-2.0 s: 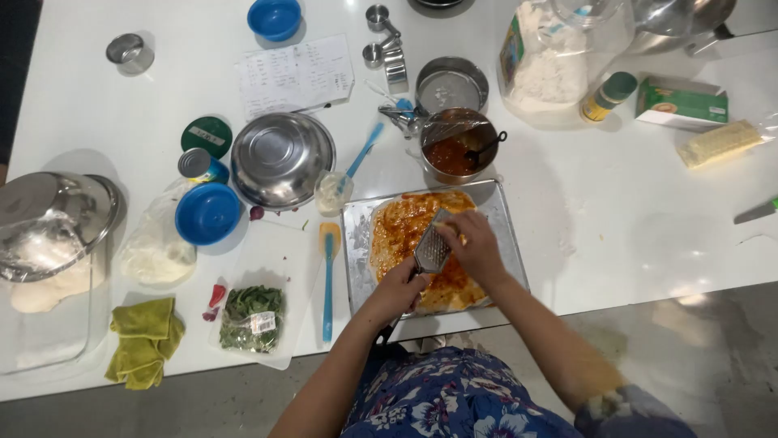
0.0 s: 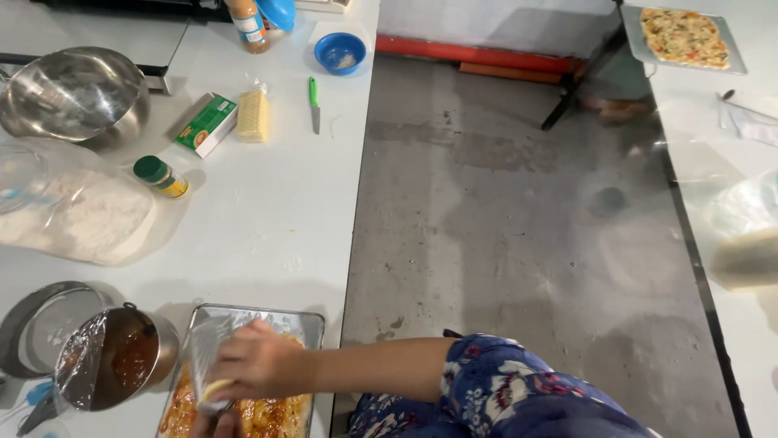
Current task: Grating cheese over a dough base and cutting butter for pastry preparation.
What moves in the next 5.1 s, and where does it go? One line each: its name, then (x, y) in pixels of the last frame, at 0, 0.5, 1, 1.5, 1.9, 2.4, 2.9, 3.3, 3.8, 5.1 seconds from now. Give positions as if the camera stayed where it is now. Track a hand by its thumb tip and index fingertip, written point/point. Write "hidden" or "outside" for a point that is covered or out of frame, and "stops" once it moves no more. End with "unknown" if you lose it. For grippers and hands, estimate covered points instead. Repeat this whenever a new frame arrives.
metal hand grater with black handle: (213, 371) (228, 389) (165, 433) (170, 413) (154, 378) (188, 396) (219, 388) (217, 385) (220, 399) outside
small piece of cheese: (218, 389) (219, 349) (120, 397) (134, 371) (148, 356) (165, 339) (206, 346) (217, 393) (202, 342) (185, 414)
left hand: (248, 414)/(246, 396) (244, 418)/(244, 405) outside/(187, 435) (189, 426)/(188, 413) (194, 415)/(197, 402) (207, 419)/(212, 407) (238, 419)/(241, 395) (238, 417)/(242, 399) (233, 430)/(240, 408) outside
right hand: (213, 411)/(216, 392) (212, 369)/(215, 348) (128, 405)/(133, 386) (135, 380)/(141, 362) (155, 403)/(167, 384) (168, 343)/(178, 331) (207, 346)/(215, 333) (210, 396)/(216, 381) (201, 347)/(213, 325) (192, 417)/(178, 404)

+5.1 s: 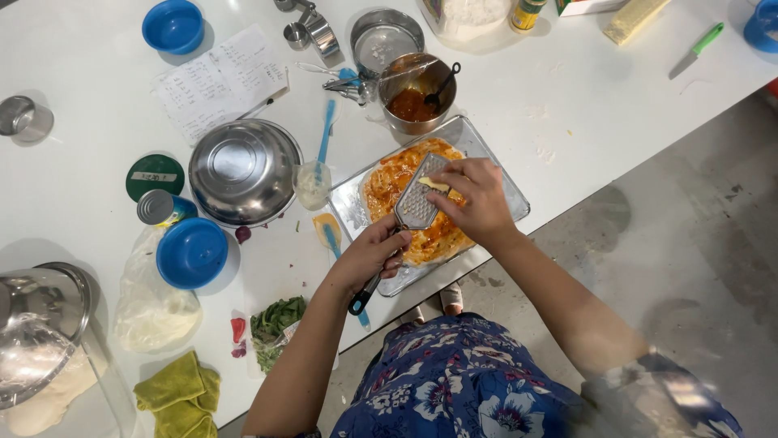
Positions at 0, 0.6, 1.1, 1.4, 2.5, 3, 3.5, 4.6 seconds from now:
metal hand grater with black handle: (416, 208) (413, 199) (413, 198) (414, 204) (413, 175) (396, 162) (370, 182) (395, 216)
small piece of cheese: (433, 184) (416, 191) (415, 194) (436, 178) (422, 133) (403, 119) (374, 140) (403, 176)
left hand: (409, 234)/(416, 227) (409, 223)/(417, 216) (412, 225)/(422, 210) (408, 232)/(418, 221) (408, 205)/(417, 189) (394, 192)/(399, 186) (374, 207)/(376, 206) (395, 242)/(400, 235)
right hand: (433, 190)/(436, 174) (418, 191)/(426, 182) (418, 190)/(424, 186) (426, 185)/(436, 180) (419, 150)/(436, 140) (401, 129)/(421, 123) (368, 176)/(384, 167) (402, 206)/(415, 201)

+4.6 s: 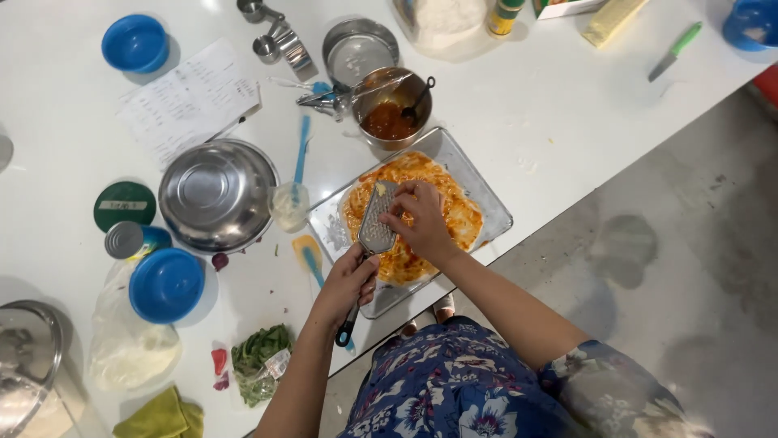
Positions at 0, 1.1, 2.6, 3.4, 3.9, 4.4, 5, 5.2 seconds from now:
metal hand grater with black handle: (376, 231) (393, 230) (459, 197) (459, 201) (451, 208) (432, 199) (424, 204) (420, 206)
left hand: (377, 258)/(381, 250) (392, 256)/(398, 249) (447, 225)/(456, 218) (447, 231)/(455, 226) (443, 235)/(450, 231) (426, 225)/(430, 222) (417, 229)/(423, 222) (414, 233)/(422, 223)
right hand: (382, 220)/(395, 214) (401, 191)/(403, 179) (495, 142)/(495, 137) (492, 163)/(495, 149) (468, 176)/(517, 144) (447, 171)/(485, 141) (426, 191)/(462, 144) (432, 171)/(465, 138)

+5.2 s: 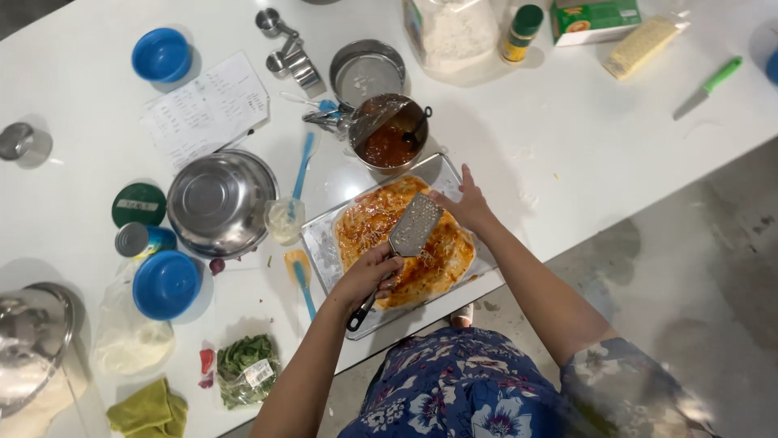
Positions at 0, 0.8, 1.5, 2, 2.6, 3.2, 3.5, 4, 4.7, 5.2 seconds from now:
metal hand grater with black handle: (408, 234) (371, 229) (361, 255) (351, 268) (345, 278) (360, 280) (348, 301) (367, 332) (391, 311) (380, 308)
left hand: (400, 260)/(410, 250) (370, 252)/(375, 248) (361, 282)/(367, 276) (348, 298)/(353, 296) (343, 305)/(349, 299) (340, 330)/(340, 311) (329, 339)/(326, 323) (345, 362)/(344, 348) (364, 341)/(368, 332) (371, 345)/(372, 334)
right hand: (426, 197)/(464, 164) (380, 198)/(414, 179) (353, 249)/(394, 210) (358, 263)/(386, 224) (368, 272)/(362, 238) (368, 326)/(349, 300) (381, 296)/(369, 271) (405, 319)/(398, 293) (427, 318)/(423, 295) (409, 314)/(402, 296)

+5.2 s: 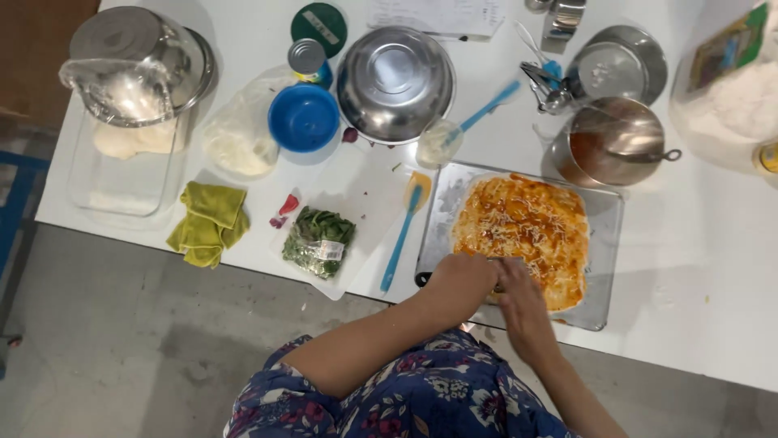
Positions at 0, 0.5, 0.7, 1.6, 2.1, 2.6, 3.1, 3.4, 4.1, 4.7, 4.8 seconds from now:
metal hand grater with black handle: (498, 264) (400, 187) (351, 178) (356, 170) (356, 170) hidden hidden hidden hidden hidden hidden
left hand: (470, 288)/(475, 279) (383, 218)/(381, 202) (357, 211)/(347, 201) (407, 187)/(392, 180) (598, 234)/(596, 225) outside outside outside outside outside outside
right hand: (513, 288)/(512, 268) (557, 253)/(570, 247) (556, 260)/(567, 254) (559, 250)/(569, 238) (690, 318)/(724, 301) outside outside outside outside outside outside

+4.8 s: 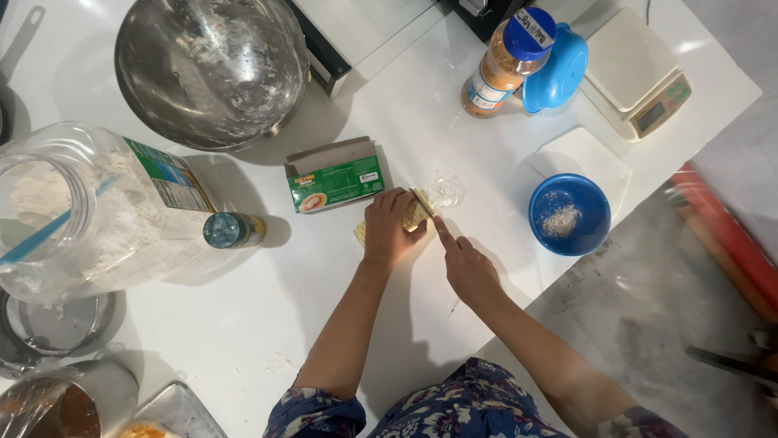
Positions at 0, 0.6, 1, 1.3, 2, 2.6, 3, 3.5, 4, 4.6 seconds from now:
knife with green handle: (438, 221) (432, 216) (439, 221) (430, 216) (437, 231) (438, 239) (435, 239) (471, 231) (469, 247) (461, 254)
thick slice of cheese: hidden hidden hidden hidden hidden hidden hidden (433, 191) (419, 182) (337, 278)
left hand: (423, 225)/(413, 197) (420, 224)/(412, 201) (419, 224)/(411, 199) (418, 227)/(411, 202) (418, 231)/(409, 205) (418, 231)/(403, 197) (417, 230)/(405, 193) (418, 220)/(408, 179) (419, 190)/(416, 163) (323, 275)/(322, 268)
right hand: (448, 256)/(440, 217) (443, 244)/(433, 208) (450, 251)/(439, 216) (441, 248)/(430, 210) (446, 266)/(439, 229) (441, 264)/(431, 227) (432, 260)/(429, 225) (469, 253)/(467, 222) (477, 270)/(474, 249) (342, 296)/(330, 266)

